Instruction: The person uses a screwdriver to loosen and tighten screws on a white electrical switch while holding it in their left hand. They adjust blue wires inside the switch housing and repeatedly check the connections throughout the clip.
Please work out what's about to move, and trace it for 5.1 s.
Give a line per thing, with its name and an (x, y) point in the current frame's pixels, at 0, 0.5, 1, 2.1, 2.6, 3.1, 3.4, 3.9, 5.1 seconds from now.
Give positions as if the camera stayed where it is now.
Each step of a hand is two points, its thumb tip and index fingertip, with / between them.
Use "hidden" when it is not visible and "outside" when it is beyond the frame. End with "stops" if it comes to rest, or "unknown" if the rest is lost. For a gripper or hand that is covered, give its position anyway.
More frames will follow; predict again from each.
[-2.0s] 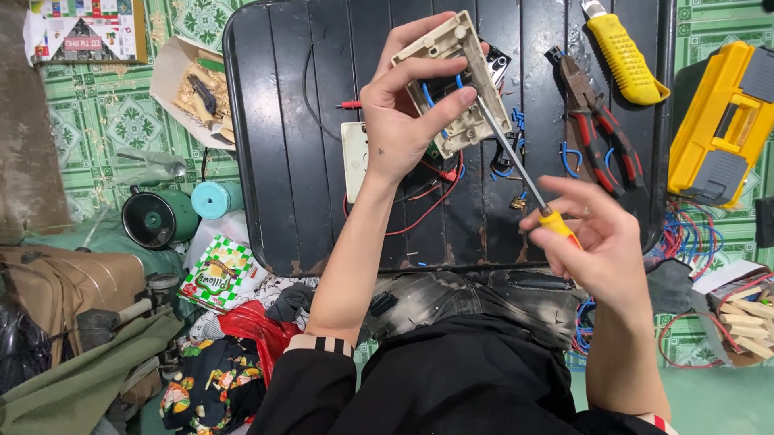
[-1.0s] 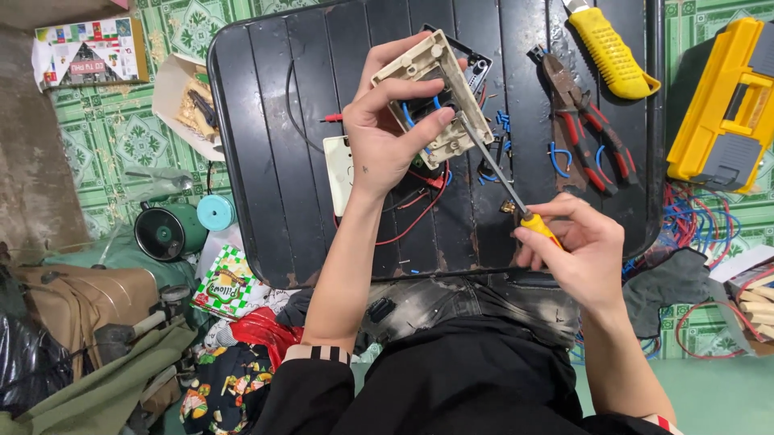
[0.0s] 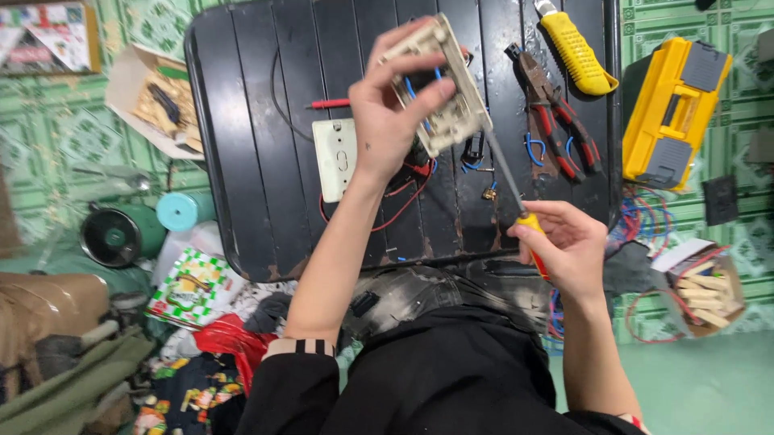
white electrical switch housing: (435, 85) (402, 79) (407, 67) (405, 52) (406, 61) (410, 59) stops
yellow and red screwdriver: (519, 205) (508, 130) (521, 122) stops
small black switch module with blue wire: (473, 149) (473, 149) (470, 153) (444, 84) (447, 89) (448, 93) (446, 95) (441, 94) (464, 90)
left hand: (448, 85)/(439, 61) (403, 65)/(395, 45) (404, 60)/(395, 41) (423, 61)/(406, 57) (443, 73)/(421, 68) (440, 73)/(420, 70) (432, 67)/(414, 64) (429, 61)/(405, 41) (420, 49)/(404, 34)
right hand: (515, 227)/(522, 206) (506, 151)/(514, 140) (459, 156)/(469, 137) (438, 95)/(456, 64) (437, 86)/(451, 61) (442, 81)/(451, 67) (433, 93)/(452, 69) (429, 93)/(453, 65) (449, 97)/(472, 50)

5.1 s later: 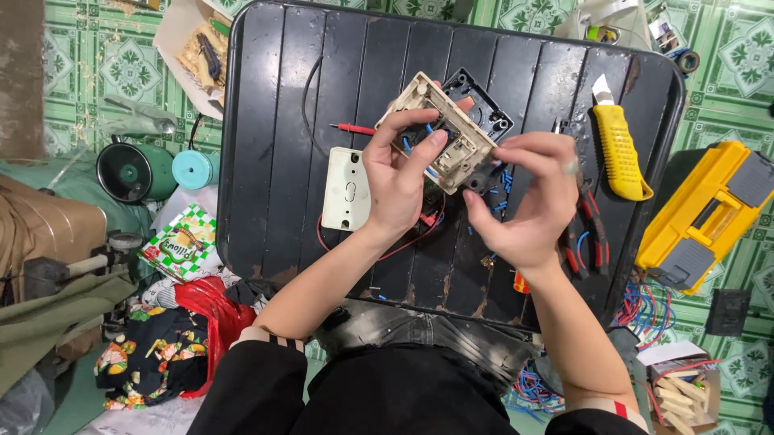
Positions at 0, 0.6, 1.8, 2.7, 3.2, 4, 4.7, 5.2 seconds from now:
white electrical switch housing: (437, 132) (444, 138) (458, 143) (455, 136) (454, 138) (452, 144) (460, 148) (461, 148)
small black switch module with blue wire: (481, 176) (548, 149) (541, 146) (524, 159) (512, 173) (513, 182) (517, 181) (514, 188)
left hand: (447, 128)/(436, 109) (453, 128)/(446, 110) (477, 136)/(466, 115) (453, 147)/(443, 129) (464, 160)/(452, 142) (466, 170)/(451, 156) (480, 176)/(469, 162) (483, 179)/(474, 163)
right hand: (463, 183)/(499, 146) (558, 146)/(571, 116) (517, 157)/(552, 131) (506, 166)/(537, 169) (498, 171)/(524, 177) (494, 176)/(523, 191) (496, 168)/(529, 186) (486, 168)/(498, 168)

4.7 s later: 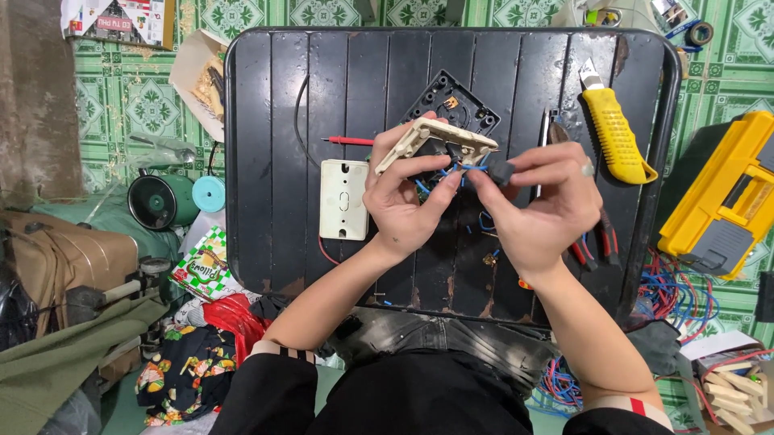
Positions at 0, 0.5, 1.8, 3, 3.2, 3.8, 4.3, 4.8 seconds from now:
white electrical switch housing: (435, 147) (435, 147) (435, 145) (435, 146) (453, 138) (457, 154) stops
small black switch module with blue wire: (498, 174) (496, 182) (493, 188) (488, 192) (490, 192) (497, 190) (503, 189) (497, 193)
left hand: (459, 173)/(446, 160) (461, 175)/(450, 161) (455, 173)/(457, 160) (454, 171)/(451, 155) (469, 166)/(461, 145) (466, 175)/(450, 162) (463, 173)/(448, 161) (461, 169)/(443, 149)
right hand: (477, 164)/(511, 177) (467, 165)/(478, 163) (471, 161)/(469, 170) (466, 162)/(465, 170) (470, 159)/(469, 159) (487, 185)/(479, 169) (484, 174)/(486, 168) (482, 173)/(479, 164)

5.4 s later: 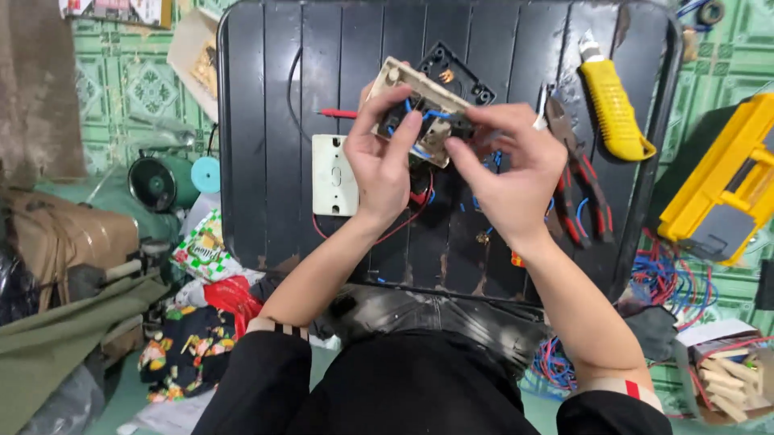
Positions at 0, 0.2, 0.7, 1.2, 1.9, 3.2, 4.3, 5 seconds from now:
white electrical switch housing: (420, 106) (388, 118) stops
small black switch module with blue wire: (460, 126) (435, 138) (420, 144) (413, 150) (418, 149) (424, 145) (410, 141) (409, 142)
left hand: (419, 116)/(412, 93) (399, 132)/(388, 111) (395, 130)/(369, 110) (400, 136)/(372, 121) (404, 133)/(378, 121) (405, 163)/(390, 115) (407, 158)/(363, 92) (407, 158)/(357, 90)
right hand: (454, 139)/(470, 117) (423, 149)/(441, 132) (419, 154)/(431, 125) (427, 148)/(429, 130) (410, 157)/(421, 121) (415, 150)/(423, 122) (414, 147)/(426, 115) (413, 148)/(428, 117)

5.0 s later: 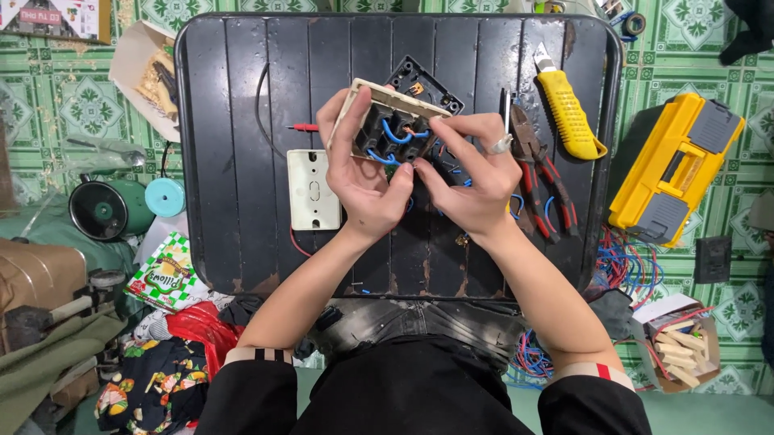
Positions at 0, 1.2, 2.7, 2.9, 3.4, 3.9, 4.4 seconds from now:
white electrical switch housing: (392, 121) (395, 124) (406, 113) (396, 114) (368, 115) (386, 109) (401, 115)
small black switch module with blue wire: (414, 144) (417, 147) (433, 139) (422, 138) (390, 137) (406, 131) (409, 143)
left hand: (412, 160)/(364, 91) (411, 169)/(375, 97) (438, 145)/(400, 95) (432, 144)/(391, 96) (409, 136)/(362, 101) (412, 138)/(382, 80) (428, 150)/(387, 89)
right hand: (416, 150)/(434, 119) (422, 149)/(433, 122) (450, 139)/(452, 120) (438, 137)/(445, 125) (445, 138)/(454, 118) (454, 131)/(457, 117) (455, 156)/(455, 143)

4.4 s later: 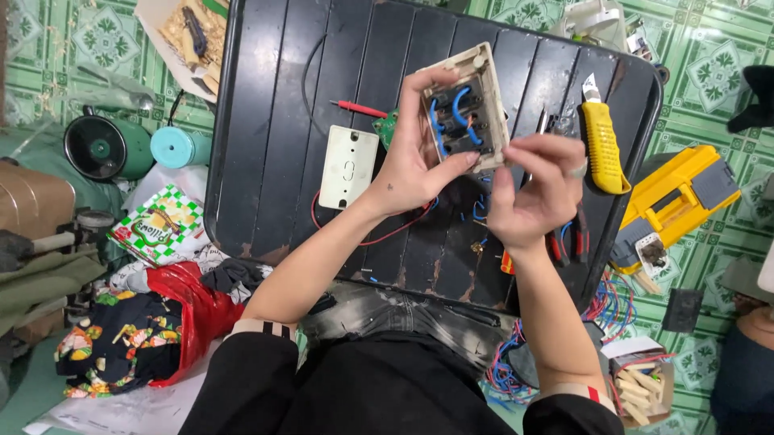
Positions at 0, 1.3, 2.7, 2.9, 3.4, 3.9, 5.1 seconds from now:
white electrical switch housing: (462, 111) (473, 114) (471, 115) (469, 114) (482, 110) (478, 114) (475, 112)
small black switch module with blue wire: (463, 140) (476, 147) (480, 149) (476, 148) (491, 150) (490, 146) (482, 143)
left hand: (479, 151)/(456, 82) (475, 149)/(475, 112) (483, 154)/(490, 135) (480, 150)/(490, 135) (480, 154)/(506, 123) (466, 153)/(498, 128) (467, 160)/(494, 124)
right hand: (505, 161)/(506, 149) (494, 159)/(505, 153) (504, 147)/(502, 151) (499, 146)/(501, 145) (506, 140)/(508, 138) (501, 139)/(518, 138) (498, 145)/(545, 121)

